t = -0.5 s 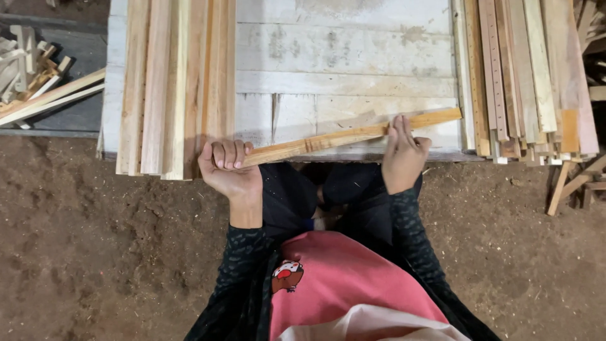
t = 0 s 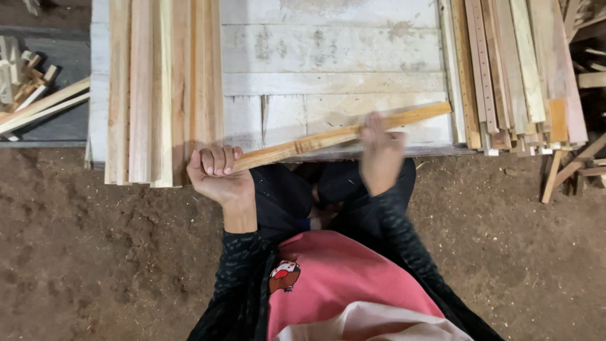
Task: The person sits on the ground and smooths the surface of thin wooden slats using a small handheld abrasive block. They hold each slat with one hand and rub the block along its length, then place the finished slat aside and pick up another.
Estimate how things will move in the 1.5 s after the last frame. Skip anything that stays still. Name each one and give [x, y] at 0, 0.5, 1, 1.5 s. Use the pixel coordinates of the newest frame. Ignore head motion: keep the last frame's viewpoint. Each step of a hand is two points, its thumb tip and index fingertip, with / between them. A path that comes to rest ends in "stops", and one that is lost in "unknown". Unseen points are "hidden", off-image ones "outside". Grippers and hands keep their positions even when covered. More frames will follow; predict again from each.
small abrasive block: [369, 129] [422, 113] [429, 115] [438, 109]
left hand: [197, 154]/[210, 177] [194, 153]/[207, 177] [191, 152]/[204, 177] [185, 144]/[204, 156]
right hand: [360, 135]/[363, 122] [414, 118]/[419, 108] [426, 114]/[431, 108] [438, 110]/[442, 103]

